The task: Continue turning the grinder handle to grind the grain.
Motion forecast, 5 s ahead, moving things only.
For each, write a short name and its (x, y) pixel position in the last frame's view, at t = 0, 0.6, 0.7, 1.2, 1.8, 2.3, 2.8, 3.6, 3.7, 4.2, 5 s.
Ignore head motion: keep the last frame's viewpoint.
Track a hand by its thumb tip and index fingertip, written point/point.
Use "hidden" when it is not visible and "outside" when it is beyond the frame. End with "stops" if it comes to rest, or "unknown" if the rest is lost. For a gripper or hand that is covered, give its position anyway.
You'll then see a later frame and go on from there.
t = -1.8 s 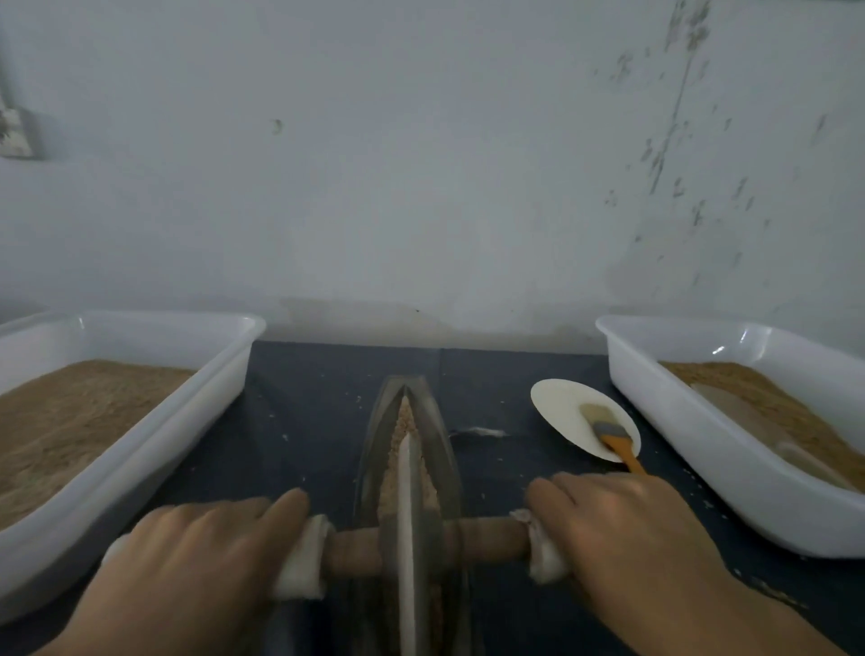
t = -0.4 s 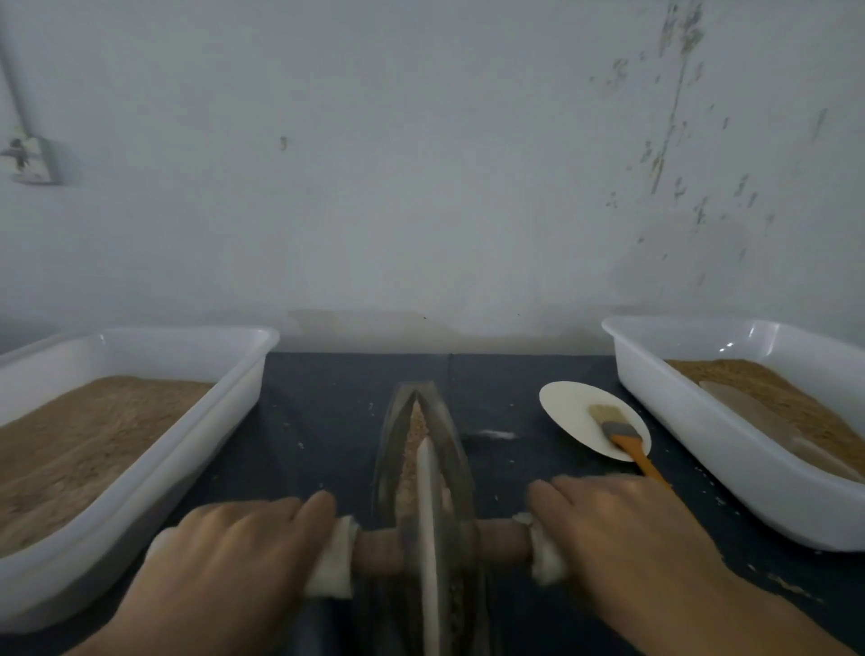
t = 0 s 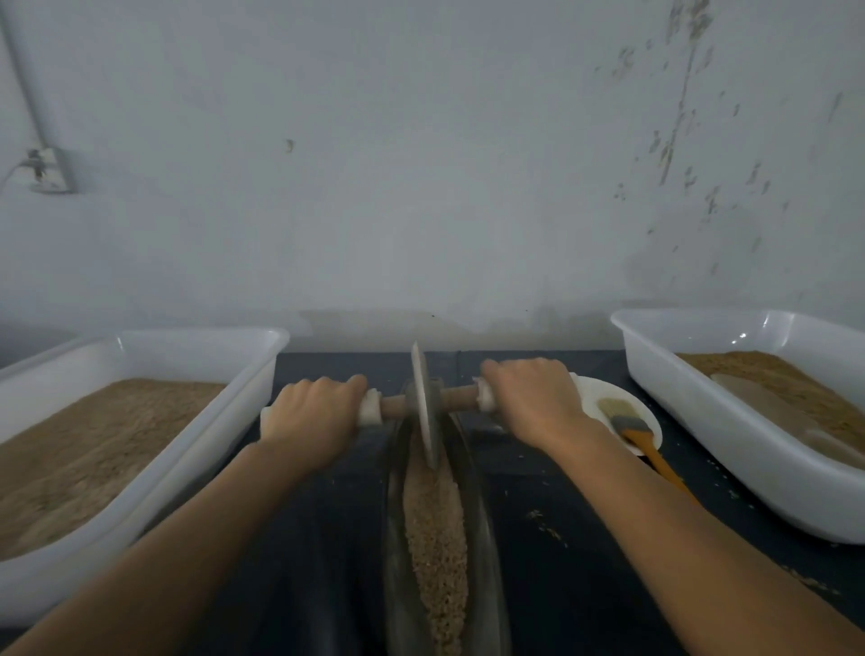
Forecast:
metal grinding wheel with wooden handle: (424, 403) (439, 451) (428, 403) (459, 514) (504, 534) (438, 457) (441, 416) (424, 403) (428, 432) (431, 440) (430, 417)
left hand: (358, 419)/(356, 402) (353, 449)/(359, 422) (359, 404)/(358, 389) (330, 517)/(342, 480) (291, 550)/(318, 512) (346, 472)/(348, 448) (353, 418)/(359, 399) (352, 421)/(349, 406) (352, 447)/(350, 427) (346, 449)/(347, 425) (357, 425)/(358, 403)
right hand: (495, 407)/(495, 386) (513, 458)/(516, 433) (495, 411)/(498, 390) (530, 520)/(542, 499) (550, 536)/(551, 510) (529, 484)/(531, 461) (502, 429)/(513, 414) (504, 410)/(510, 396) (518, 441)/(524, 423) (524, 437)/(528, 416) (509, 418)/(512, 399)

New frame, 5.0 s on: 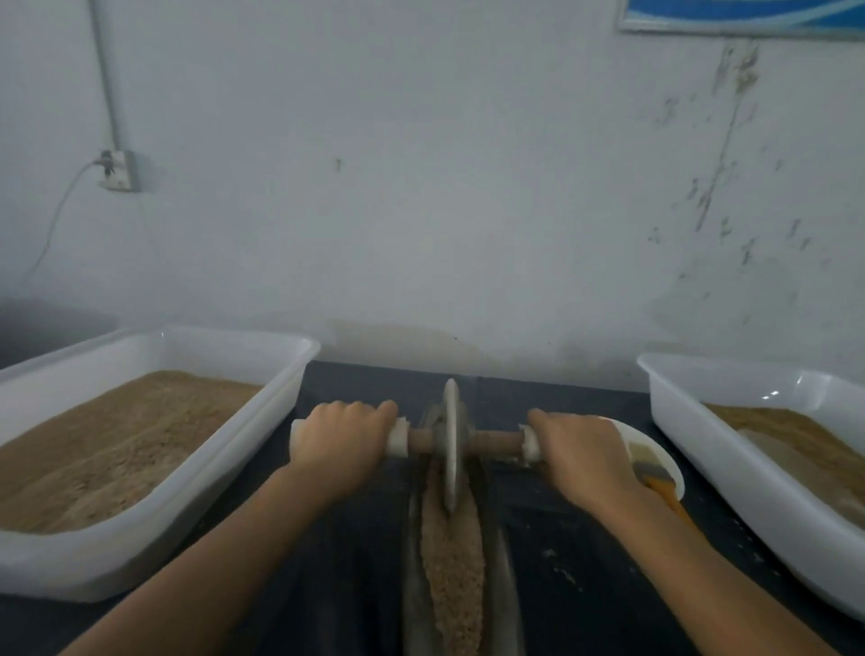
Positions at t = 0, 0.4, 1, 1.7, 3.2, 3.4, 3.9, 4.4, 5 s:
metal grinding wheel with wooden handle: (451, 442) (493, 570) (465, 510) (446, 497) (459, 523) (481, 580) (465, 520) (448, 435) (460, 487)
left hand: (380, 442)/(383, 421) (345, 585)/(369, 525) (375, 520)/(389, 477) (373, 517)/(375, 486) (354, 541)/(371, 503) (323, 587)/(351, 538) (365, 519)/(375, 487) (386, 442)/(384, 428) (382, 472)/(385, 452)
right hand: (530, 452)/(535, 434) (570, 521)/(561, 518) (559, 537)/(574, 529) (537, 506)/(530, 485) (552, 557)/(560, 537) (563, 597)/(570, 568) (548, 563)/(556, 535) (510, 447)/(512, 431) (518, 497)/(529, 479)

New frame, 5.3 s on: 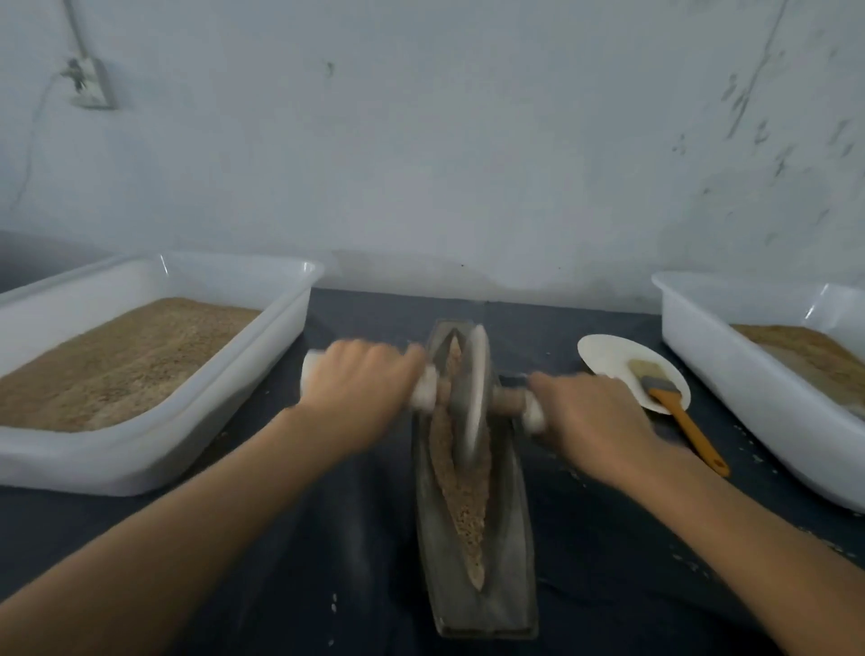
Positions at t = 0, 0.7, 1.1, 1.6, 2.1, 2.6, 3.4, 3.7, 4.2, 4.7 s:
metal grinding wheel with wooden handle: (473, 395) (466, 392) (463, 402) (493, 467) (465, 380) (459, 359) (454, 351) (473, 438) (466, 350) (475, 423)
left hand: (396, 396)/(405, 367) (394, 406)/(399, 380) (386, 403)/(392, 380) (343, 472)/(374, 443) (396, 394)/(397, 370) (393, 364)/(392, 346) (391, 357)/(387, 344) (358, 449)/(376, 424) (398, 343)/(406, 322) (364, 431)/(382, 398)
right hand: (535, 430)/(542, 406) (534, 422)/(540, 401) (535, 403)/(533, 384) (591, 539)/(588, 482) (531, 410)/(535, 390) (522, 370)/(522, 353) (521, 351)/(517, 333) (571, 482)/(569, 446) (516, 364)/(526, 348) (551, 440)/(555, 413)

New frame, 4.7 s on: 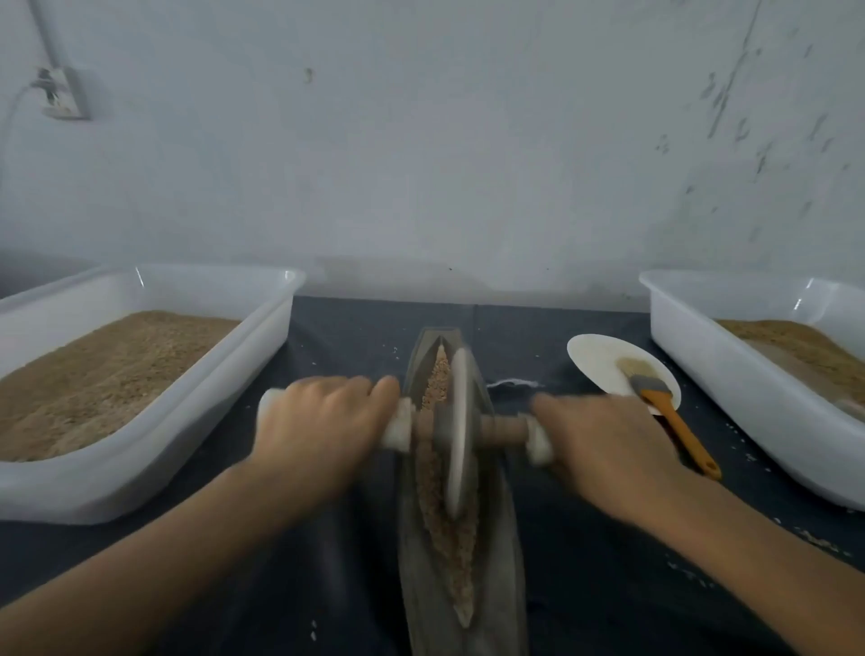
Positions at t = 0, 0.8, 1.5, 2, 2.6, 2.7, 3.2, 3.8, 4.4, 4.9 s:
metal grinding wheel with wooden handle: (461, 430) (450, 383) (455, 396) (449, 468) (441, 406) (460, 467) (440, 357) (443, 358) (441, 412) (462, 476)
left hand: (347, 442)/(363, 408) (366, 389)/(371, 364) (365, 407)/(373, 380) (333, 507)/(345, 461) (373, 440)/(373, 410) (353, 496)/(366, 456) (384, 368)/(380, 354) (385, 361)/(384, 344) (350, 449)/(364, 409) (314, 506)/(340, 463)
right hand: (540, 444)/(543, 416) (530, 382)/(532, 360) (527, 414)/(534, 389) (591, 497)/(571, 452) (533, 442)/(529, 408) (550, 505)/(552, 456) (521, 374)/(515, 353) (522, 372)/(517, 351) (540, 402)/(529, 381) (582, 519)/(577, 472)

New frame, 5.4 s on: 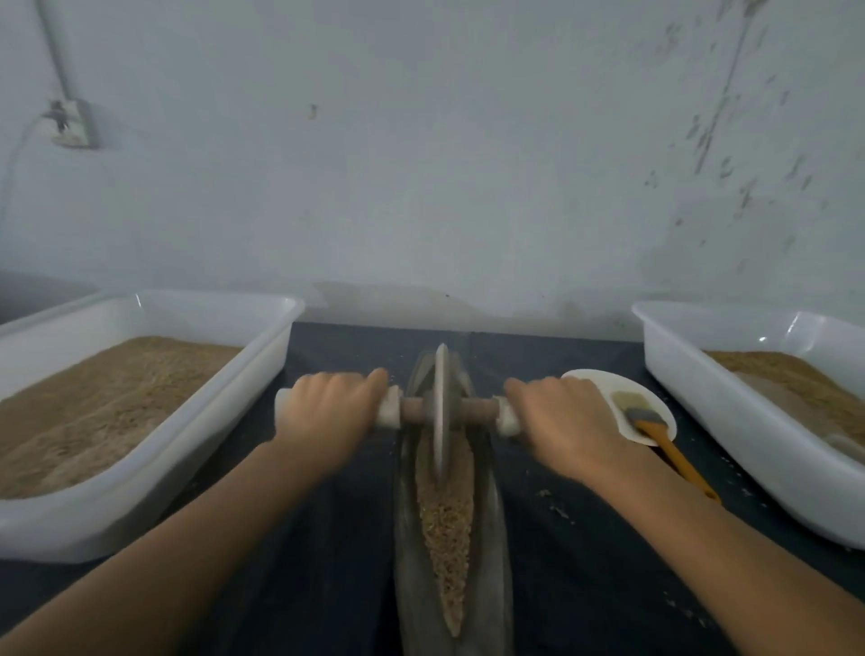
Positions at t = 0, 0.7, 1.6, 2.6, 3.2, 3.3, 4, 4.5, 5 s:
metal grinding wheel with wooden handle: (442, 411) (431, 407) (458, 503) (442, 439) (436, 496) (437, 429) (435, 456) (446, 494) (433, 385)
left hand: (367, 436)/(368, 409) (368, 421)/(364, 403) (337, 516)/(354, 484) (359, 459)/(372, 424) (356, 514)/(360, 472) (356, 464)/(364, 431) (357, 481)/(360, 450) (350, 507)/(352, 481) (374, 407)/(369, 394)
right hand: (521, 441)/(523, 419) (518, 408)/(508, 387) (560, 558)/(563, 504) (533, 443)/(531, 419) (561, 493)/(552, 464) (538, 436)/(532, 411) (550, 454)/(541, 425) (584, 530)/(576, 496) (535, 393)/(526, 370)

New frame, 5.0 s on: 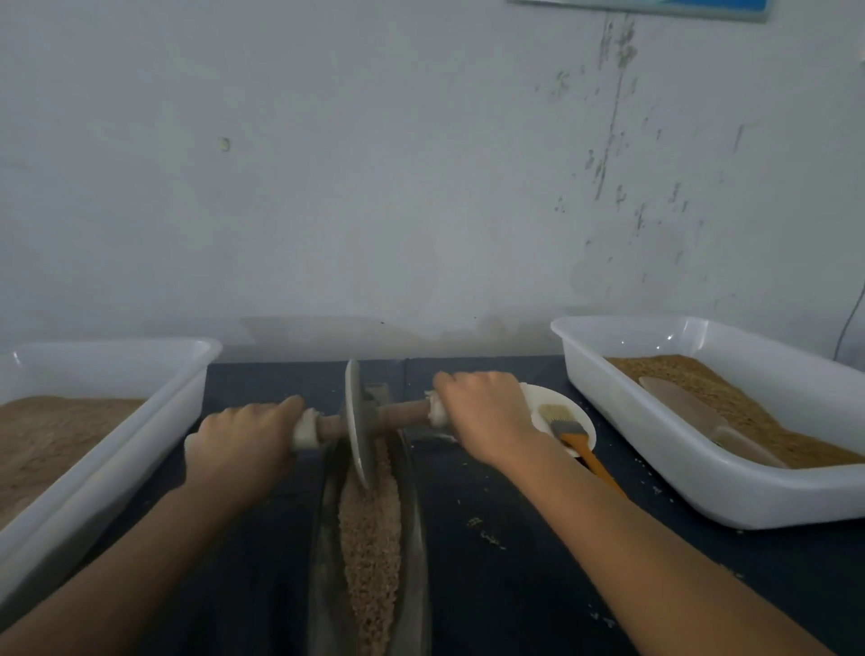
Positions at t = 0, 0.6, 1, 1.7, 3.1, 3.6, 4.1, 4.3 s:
metal grinding wheel with wooden handle: (358, 422) (368, 421) (363, 553) (373, 553) (380, 557) (354, 423) (366, 474) (372, 411)
left hand: (296, 453)/(289, 439) (296, 438)/(296, 421) (246, 606)/(242, 563) (241, 617)/(249, 567) (276, 600)/(290, 532) (305, 456)/(298, 443) (293, 505)/(294, 468) (310, 421)/(310, 400)
right hand: (461, 419)/(450, 397) (451, 417)/(450, 397) (530, 573)/(506, 520) (548, 560)/(519, 523) (523, 587)/(507, 535) (441, 413)/(430, 397) (459, 458)/(447, 438) (440, 411)/(438, 393)

